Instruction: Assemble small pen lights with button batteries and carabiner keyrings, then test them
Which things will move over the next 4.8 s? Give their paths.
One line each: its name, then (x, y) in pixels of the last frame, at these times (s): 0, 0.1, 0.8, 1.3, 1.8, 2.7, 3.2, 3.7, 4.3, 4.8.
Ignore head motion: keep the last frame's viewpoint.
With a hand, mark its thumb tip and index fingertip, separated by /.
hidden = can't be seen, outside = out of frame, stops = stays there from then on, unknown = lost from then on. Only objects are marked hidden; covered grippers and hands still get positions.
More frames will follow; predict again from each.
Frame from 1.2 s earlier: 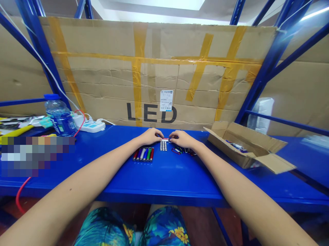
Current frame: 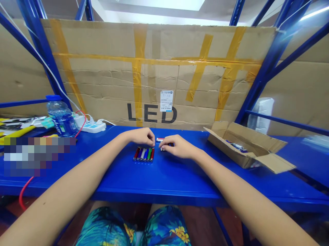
red pen light: (152, 154) (152, 154) (166, 150) (175, 146) (175, 138) (173, 135) stops
left hand: (153, 145)/(153, 146) (153, 148)/(152, 148) (160, 140)/(162, 142) (162, 147)/(162, 148) (159, 146)/(162, 148) (163, 140)/(164, 142) (168, 135)/(171, 135) (166, 138)/(169, 139) (160, 150)/(164, 153) (158, 150)/(161, 154)
right hand: (164, 146)/(159, 149) (159, 151)/(152, 153) (161, 162)/(165, 162) (180, 152)/(181, 151) (178, 143)/(174, 134) (175, 140)/(173, 135) (170, 142)/(169, 140) stops

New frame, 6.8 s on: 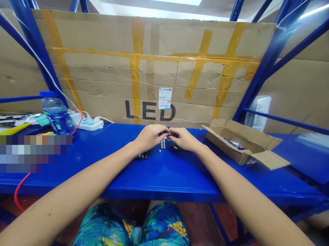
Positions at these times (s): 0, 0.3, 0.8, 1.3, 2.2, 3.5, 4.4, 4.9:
silver button battery: (160, 150) (160, 150) (160, 149) (160, 149) (164, 131) hidden hidden hidden
left hand: (167, 134)/(170, 133) (167, 133)/(170, 133) (160, 149)/(162, 151) (156, 151)/(159, 154) (165, 133)/(166, 131) (152, 143)/(152, 145) (162, 135)/(164, 135) (164, 135)/(165, 135)

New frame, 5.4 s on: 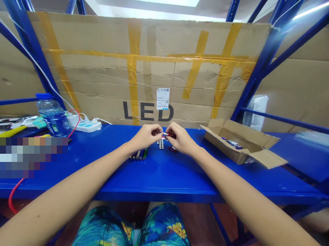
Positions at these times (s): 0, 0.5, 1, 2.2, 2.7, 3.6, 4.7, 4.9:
red pen light: (169, 135) (166, 135) (167, 135) (168, 133) (173, 131) (174, 129) (170, 133) (171, 132)
left hand: (161, 135)/(163, 135) (162, 136)/(163, 136) (163, 136)/(163, 137) (165, 133)/(165, 133) (171, 154)/(175, 155) (170, 155)/(170, 159) (168, 133)/(167, 135) (169, 133)/(167, 136)
right hand: (168, 136)/(168, 135) (166, 135)/(165, 138) (168, 136)/(166, 137) (165, 130)/(168, 139) (172, 129)/(172, 134) (170, 132)/(175, 136) (168, 135)/(166, 137) (167, 135)/(166, 136)

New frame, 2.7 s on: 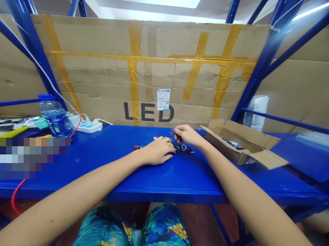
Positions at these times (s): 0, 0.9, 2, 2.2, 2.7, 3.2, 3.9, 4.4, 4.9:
red pen light: (174, 132) (175, 130) (170, 133) (171, 133) (170, 133) (170, 132) (169, 132) (169, 132) (175, 125)
carabiner keyring with end cap: hidden hidden (161, 144) (161, 143) (163, 140) (163, 138) (161, 132) (160, 131) (182, 124)
left hand: (172, 155)/(176, 156) (170, 156)/(170, 160) (169, 134)/(168, 136) (170, 134)/(168, 136) (165, 135)/(164, 137) (166, 135)/(164, 135) (161, 133)/(159, 134) (160, 132)/(158, 136) (163, 135)/(164, 137)
right hand: (173, 130)/(173, 135) (171, 132)/(176, 137) (169, 136)/(167, 138) (168, 136)/(167, 137) (168, 135)/(167, 137) (168, 134)/(167, 137) (170, 133)/(167, 133) (169, 134)/(164, 134) (170, 128)/(170, 126)

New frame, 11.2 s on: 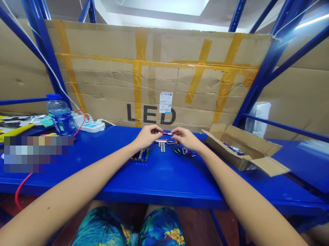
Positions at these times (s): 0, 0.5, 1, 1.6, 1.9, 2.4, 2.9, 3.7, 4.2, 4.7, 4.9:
red pen light: (166, 133) (164, 132) (163, 135) (162, 138) stops
carabiner keyring with end cap: (174, 135) (173, 134) (171, 137) (171, 140) stops
left hand: (162, 135)/(164, 133) (159, 132)/(160, 132) (159, 133)/(159, 134) (159, 136)/(160, 137) (159, 137)/(159, 138) (159, 137)/(160, 139) (160, 138)/(161, 139) (155, 138)/(155, 139) (149, 148)/(148, 149) (151, 148)/(150, 148) (154, 144)/(154, 145)
right hand: (173, 137)/(171, 135) (172, 133)/(171, 135) (172, 136)/(168, 136) (171, 139)/(169, 140) (171, 139)/(169, 141) (172, 139)/(169, 141) (173, 139)/(169, 141) (172, 135)/(166, 136) (155, 155)/(145, 156) (154, 159)/(163, 157) (162, 165)/(168, 159)

